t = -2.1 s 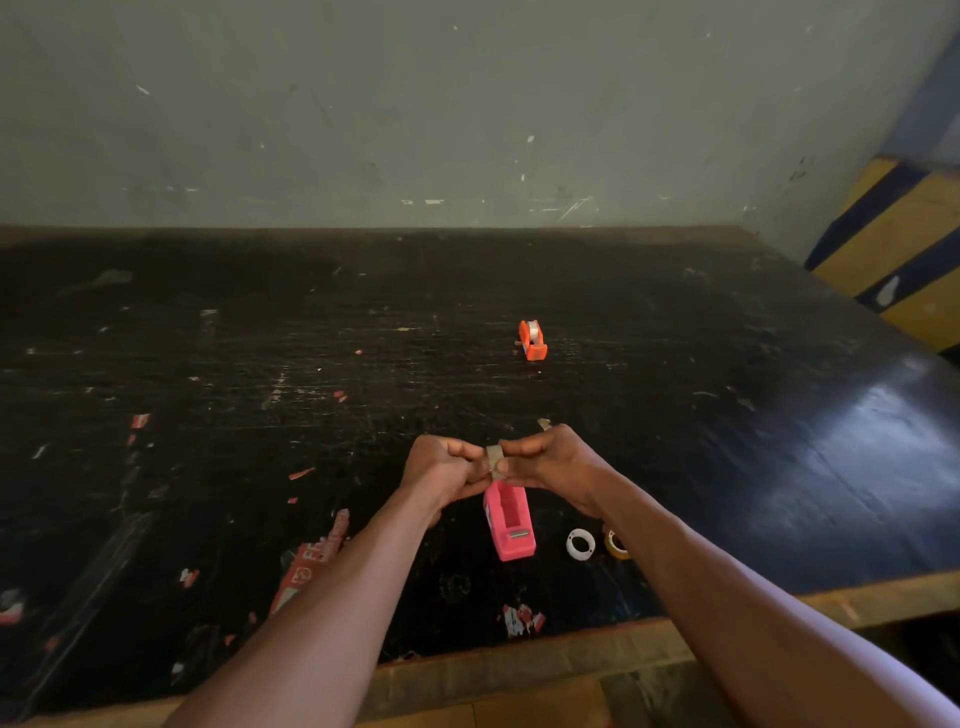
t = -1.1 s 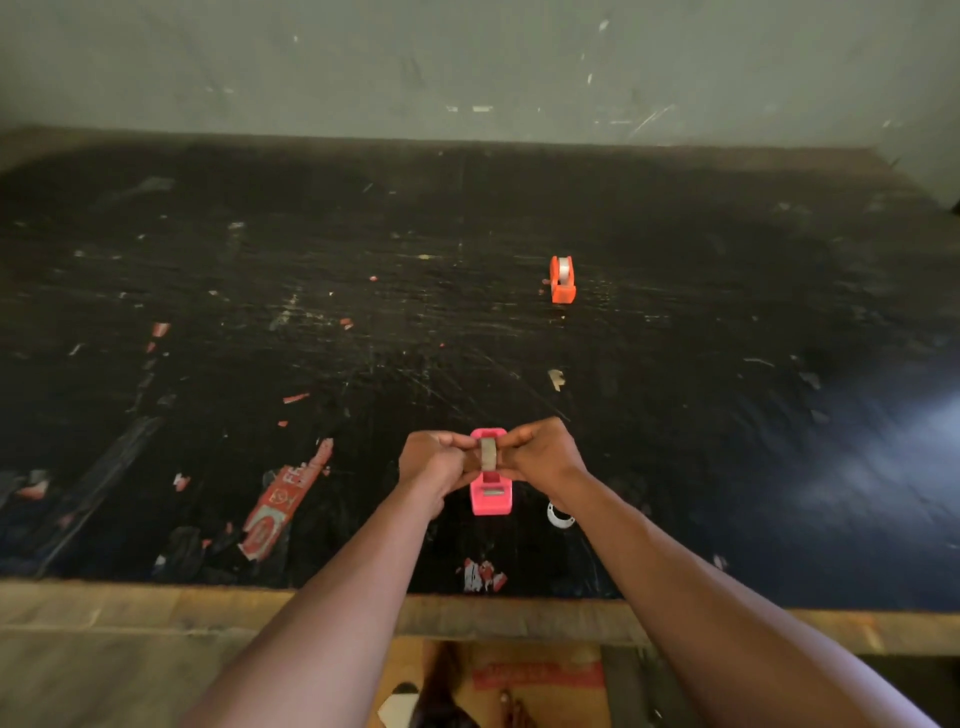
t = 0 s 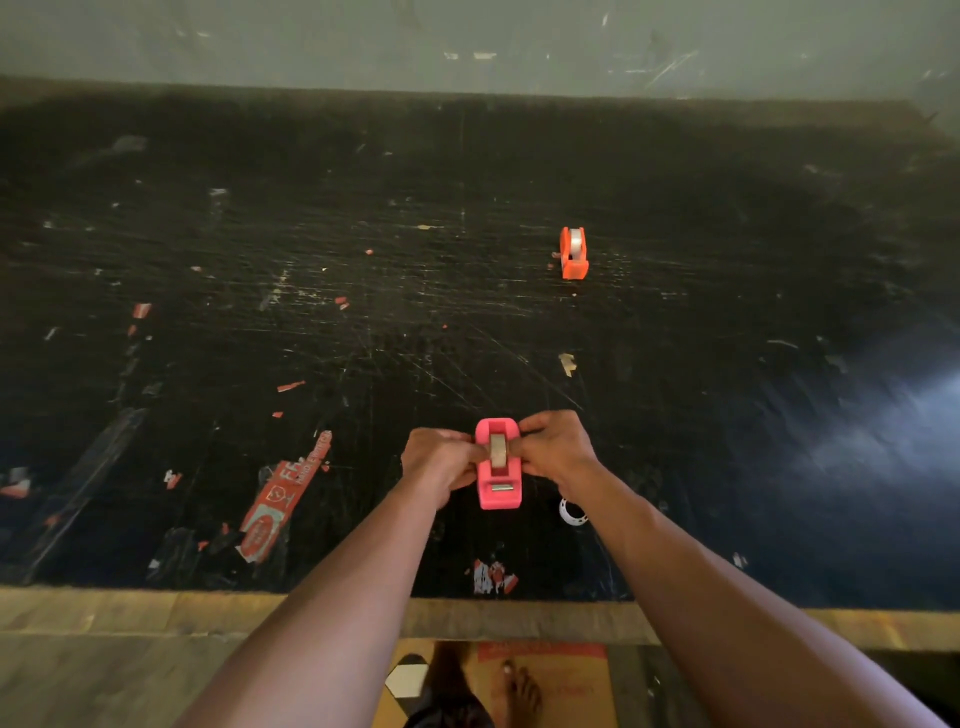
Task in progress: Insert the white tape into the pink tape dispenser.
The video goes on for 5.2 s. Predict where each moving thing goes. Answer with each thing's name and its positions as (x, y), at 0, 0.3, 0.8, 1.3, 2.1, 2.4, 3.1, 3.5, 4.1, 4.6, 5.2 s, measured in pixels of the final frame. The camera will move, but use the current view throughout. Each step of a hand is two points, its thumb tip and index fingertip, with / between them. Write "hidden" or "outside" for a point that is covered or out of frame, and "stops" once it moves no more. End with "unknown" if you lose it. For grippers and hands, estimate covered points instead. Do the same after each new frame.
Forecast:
white tape roll: (498, 452) (497, 451) (495, 307) (511, 241) stops
pink tape dispenser: (499, 464) (498, 464) (494, 314) (508, 245) (509, 250) stops
left hand: (492, 457)/(480, 443) (492, 455)/(481, 441) (489, 309)/(481, 303) (506, 237)/(497, 234) (503, 236)/(504, 233) (505, 234)/(505, 232) (501, 239)/(502, 237) stops
right hand: (494, 446)/(508, 432) (497, 445)/(512, 430) (489, 296)/(501, 285) (507, 230)/(512, 225) (513, 238)/(505, 227) (517, 227)/(511, 228) (512, 233)/(504, 231) (511, 249)/(505, 239) (519, 252)/(513, 248) (517, 272)/(513, 267) (507, 268)/(509, 271)

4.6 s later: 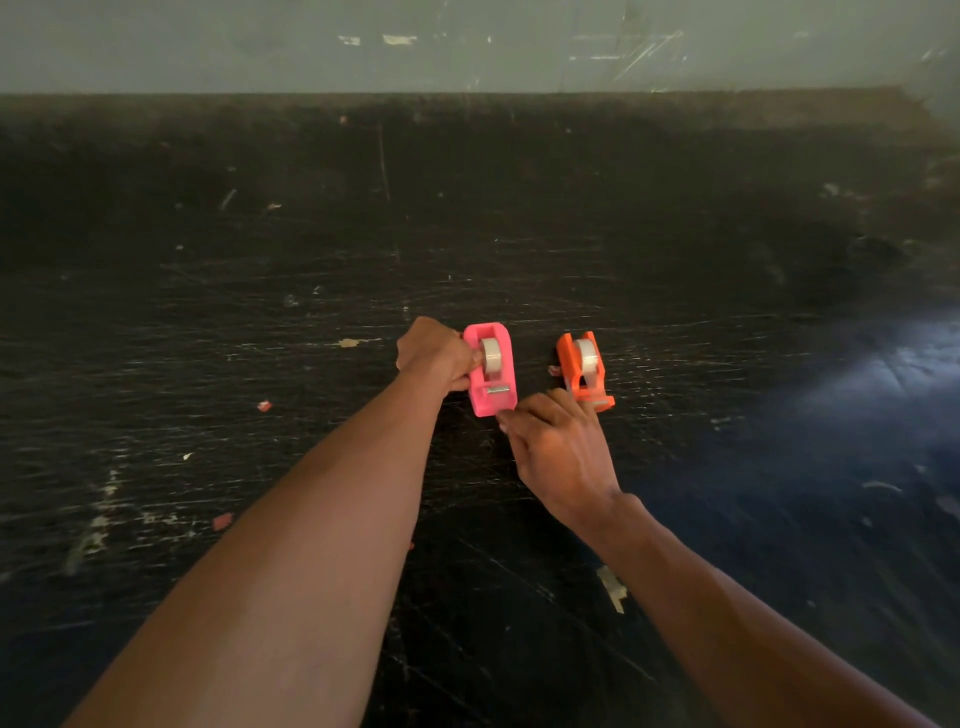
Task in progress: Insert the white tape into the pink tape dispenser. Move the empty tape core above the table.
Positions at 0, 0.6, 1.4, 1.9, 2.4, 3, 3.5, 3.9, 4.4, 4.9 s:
white empty tape core: outside outside outside outside outside outside outside outside outside (493, 691)
yellowish empty tape core: outside outside outside outside outside outside outside outside outside (585, 672)
left hand: (476, 358)/(463, 345) (476, 359)/(463, 346) (477, 358)/(467, 349) (477, 358)/(467, 347) (463, 415)/(451, 380) outside/(590, 672) outside outside outside (489, 705)/(470, 612)
right hand: (511, 432)/(504, 422) (495, 429)/(496, 421) (496, 412)/(507, 346) (496, 410)/(509, 346) (517, 458)/(536, 383) outside/(677, 658) outside outside outside (574, 687)/(563, 601)

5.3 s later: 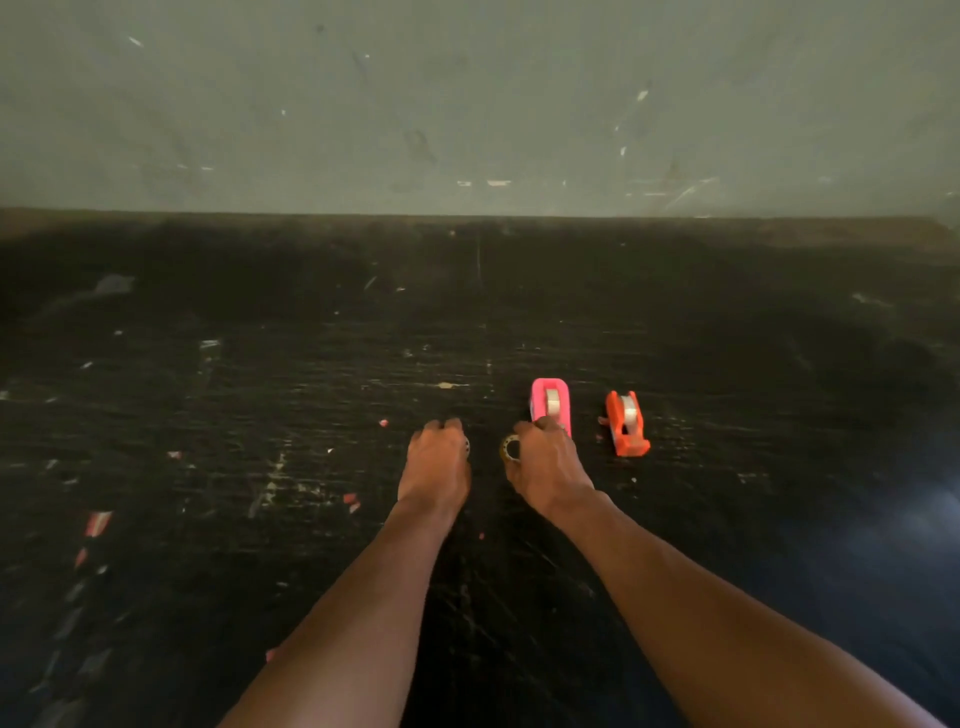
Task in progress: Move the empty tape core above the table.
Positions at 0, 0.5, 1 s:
white empty tape core: (465, 446) (461, 404) (459, 406)
yellowish empty tape core: (511, 447) (491, 409) (489, 409)
left hand: (461, 459)/(457, 431) (458, 412)/(456, 388) (455, 416)/(451, 382)
right hand: (509, 461)/(513, 436) (485, 420)/(493, 403) (481, 423)/(495, 388)

